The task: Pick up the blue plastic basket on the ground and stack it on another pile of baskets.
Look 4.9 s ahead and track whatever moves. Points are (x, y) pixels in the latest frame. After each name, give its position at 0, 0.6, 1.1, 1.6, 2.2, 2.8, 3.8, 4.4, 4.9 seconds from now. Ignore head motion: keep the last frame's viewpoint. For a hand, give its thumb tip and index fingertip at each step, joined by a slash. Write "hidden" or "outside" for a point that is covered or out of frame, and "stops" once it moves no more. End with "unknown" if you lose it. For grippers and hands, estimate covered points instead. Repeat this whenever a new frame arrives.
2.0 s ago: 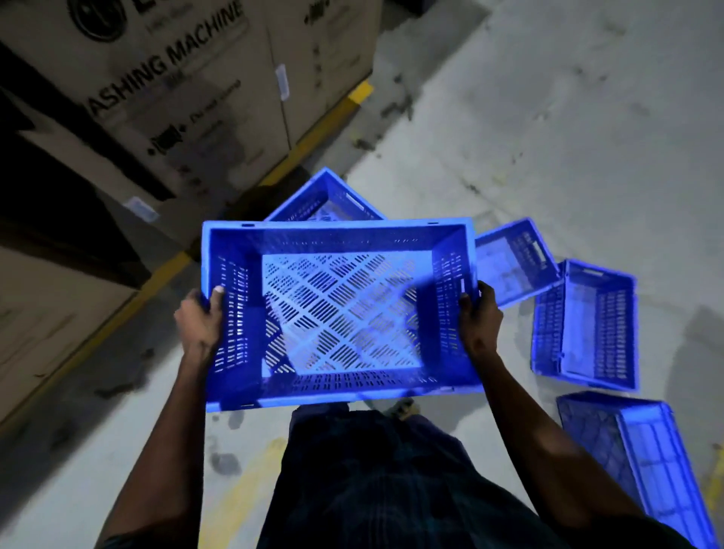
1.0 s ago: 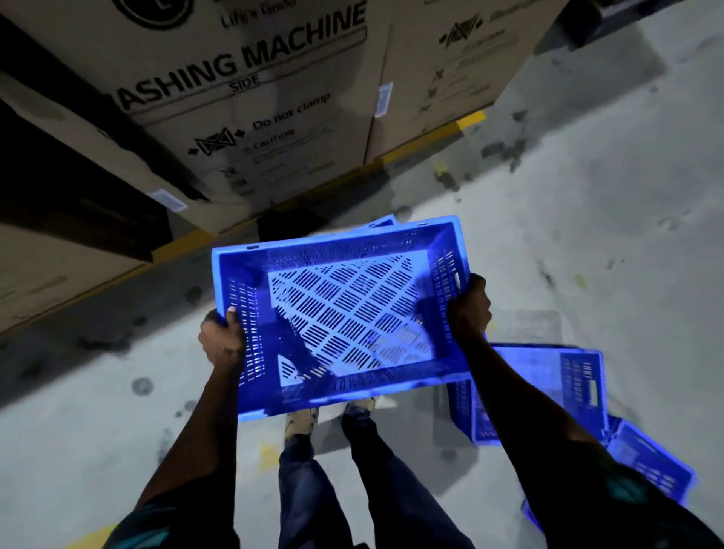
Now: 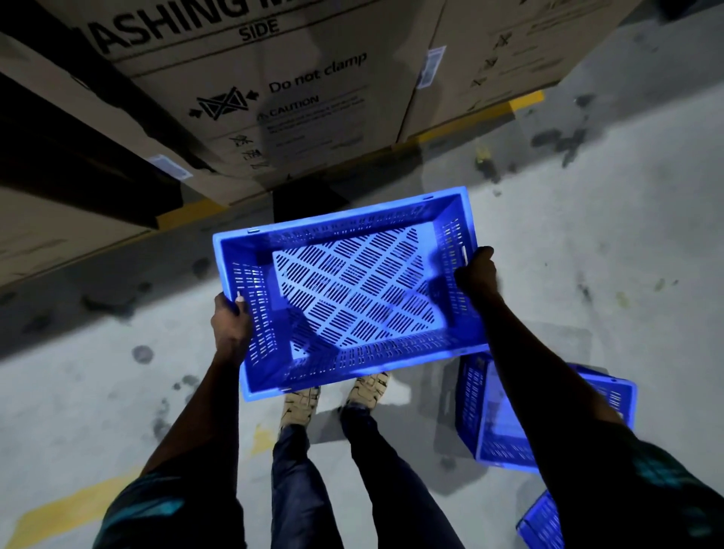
blue plastic basket with lattice bottom: (353, 294) (356, 288) (357, 279) (354, 283) (351, 282) (352, 285) (346, 279) stops
left hand: (244, 298)/(238, 299) (258, 343)/(244, 349) (269, 372)/(261, 378) (265, 386)/(259, 387) (261, 389)/(257, 388) (270, 396)/(262, 391) (257, 406)/(238, 423) outside/(369, 517) outside
right hand: (455, 275)/(473, 264) (463, 331)/(491, 310) (457, 334)/(493, 322) (472, 333)/(491, 326) (469, 339)/(484, 319) (468, 342)/(492, 327) (415, 400)/(445, 381) outside outside

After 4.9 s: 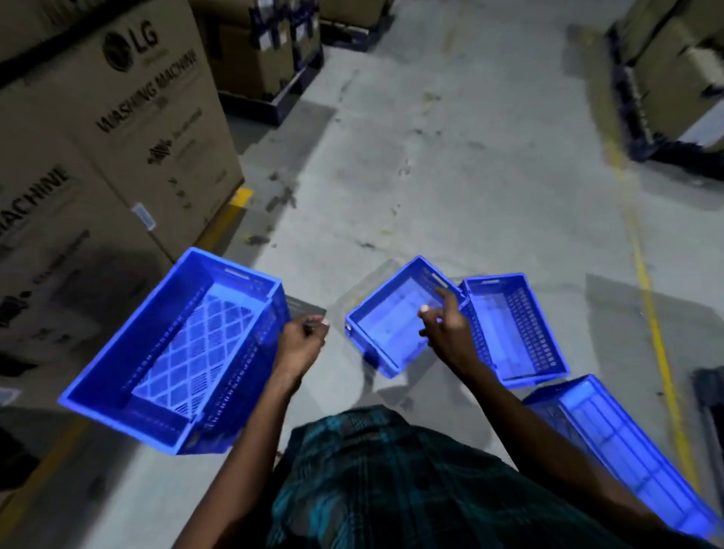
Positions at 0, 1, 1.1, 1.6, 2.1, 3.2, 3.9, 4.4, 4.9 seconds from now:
blue plastic basket with solid bottom: (404, 315) (404, 315) (404, 315) (404, 315) (406, 309) (394, 307) (405, 290) (370, 313) (286, 325)
left hand: (325, 327)/(324, 325) (382, 274)/(384, 276) (382, 286)/(381, 290) (367, 334)/(348, 342) (370, 340)/(372, 344) (342, 338)/(343, 347) (323, 338)/(325, 356) (284, 407)/(282, 421) (166, 441)/(158, 463)
right hand: (424, 307)/(435, 291) (441, 277)/(443, 271) (437, 285)/(437, 279) (435, 292)/(439, 285) (438, 292)/(448, 279) (439, 266)/(451, 268) (468, 229)/(466, 218) (431, 228)/(418, 213) (337, 219)/(330, 207)

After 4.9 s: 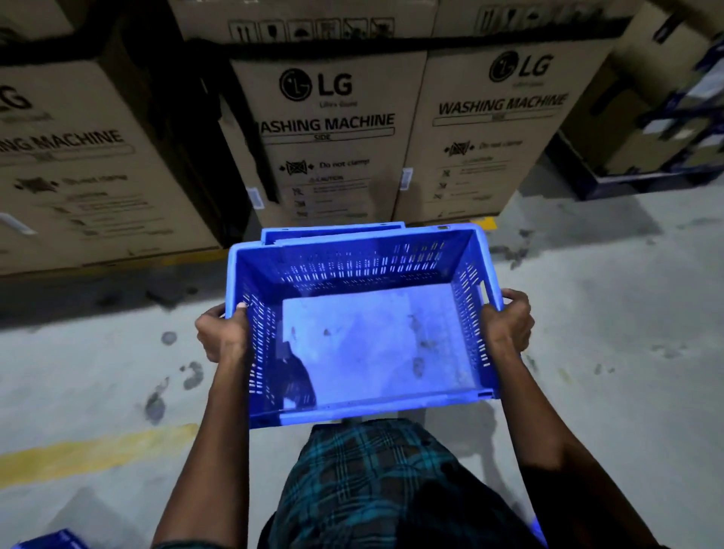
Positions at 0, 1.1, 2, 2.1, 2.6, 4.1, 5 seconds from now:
blue plastic basket with solid bottom: (364, 328) (345, 196) (328, 197) (329, 198) (334, 207) (322, 201) (361, 273)
left hand: (238, 300)/(227, 305) (253, 210)/(245, 215) (254, 242)/(244, 239) (256, 248)/(244, 245) (256, 278)/(246, 287) (246, 270)/(241, 291) (537, 457)/(548, 463)
right hand: (490, 308)/(499, 294) (430, 215)/(436, 215) (418, 250)/(430, 229) (422, 259)/(433, 235) (409, 263)/(436, 263) (376, 278)/(401, 271) outside

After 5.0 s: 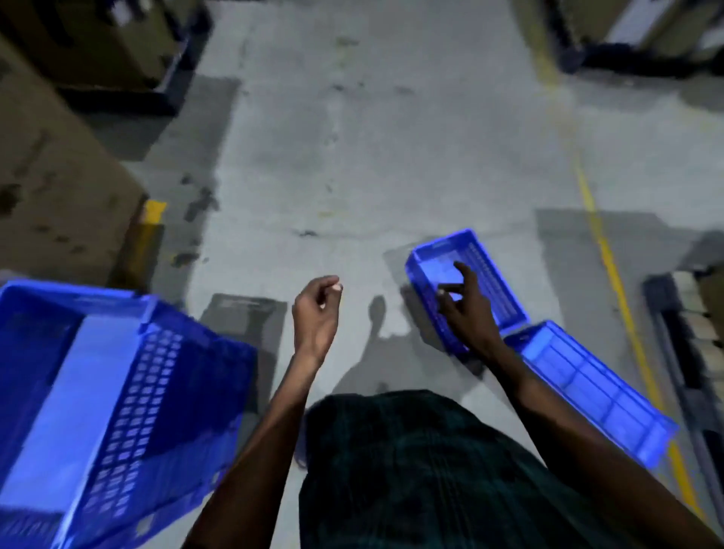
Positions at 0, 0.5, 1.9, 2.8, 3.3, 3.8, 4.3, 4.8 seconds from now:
blue plastic basket with lattice bottom: (590, 391) (590, 391) (590, 391) (592, 407) (576, 423) (541, 433) (534, 434) (550, 431)
left hand: (350, 288)/(356, 282) (588, 233)/(595, 235) (628, 369)/(627, 359) (598, 388)/(577, 376) (547, 373)/(535, 355) (501, 389)/(495, 378) (495, 392)/(490, 380) (506, 385)/(496, 378)
right hand: (449, 292)/(467, 266) (645, 299)/(686, 302) (684, 406)/(692, 404) (622, 430)/(626, 426) (611, 460)/(609, 456) (551, 489)/(553, 486) (589, 499)/(602, 517) (623, 496)/(622, 506)

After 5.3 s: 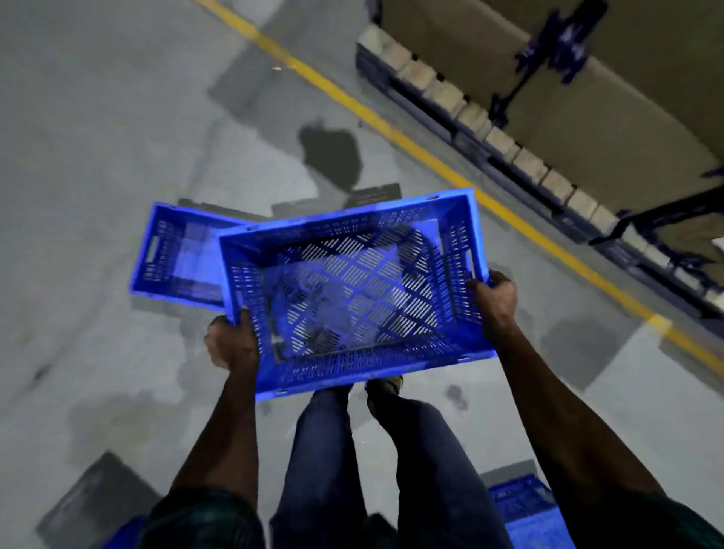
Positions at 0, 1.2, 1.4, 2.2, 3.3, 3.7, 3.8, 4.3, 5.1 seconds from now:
blue plastic basket with lattice bottom: (356, 294) outside outside outside outside outside outside outside outside
left hand: (244, 307)/(237, 326) outside outside outside outside outside outside outside outside
right hand: (467, 282)/(470, 276) outside outside outside outside outside outside outside outside

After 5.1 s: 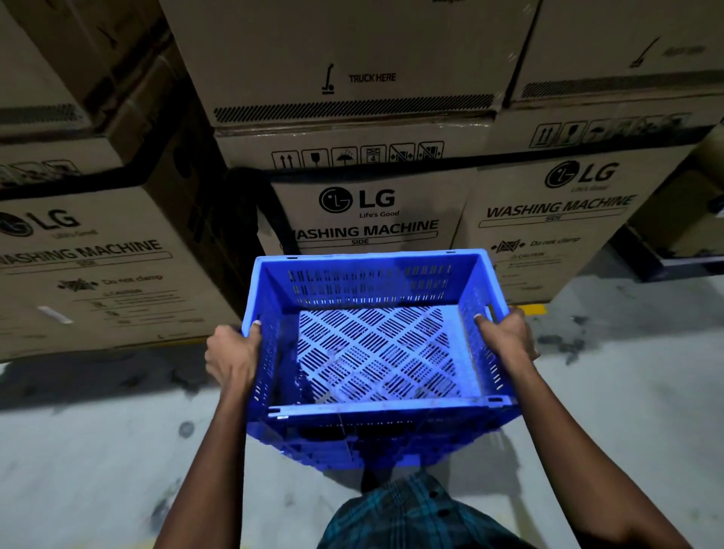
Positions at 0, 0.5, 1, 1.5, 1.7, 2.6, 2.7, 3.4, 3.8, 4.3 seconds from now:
blue plastic basket with lattice bottom: (379, 337) (378, 341) (374, 344) (379, 338) (379, 339) (379, 337) (377, 337) (356, 349) (356, 349) hidden
left hand: (259, 321)/(245, 336) (255, 329)/(246, 350) (255, 327)/(246, 347) (257, 323)/(247, 342) (257, 326)/(245, 345) (258, 344)/(241, 348) (262, 353)/(238, 347) (435, 438)/(430, 402) outside outside
right hand: (475, 315)/(502, 317) (474, 330)/(513, 319) (473, 325)/(508, 318) (472, 326)/(508, 316) (471, 330)/(514, 311) (471, 357)/(502, 329) (471, 365)/(499, 337) (562, 516)/(599, 487) outside unknown

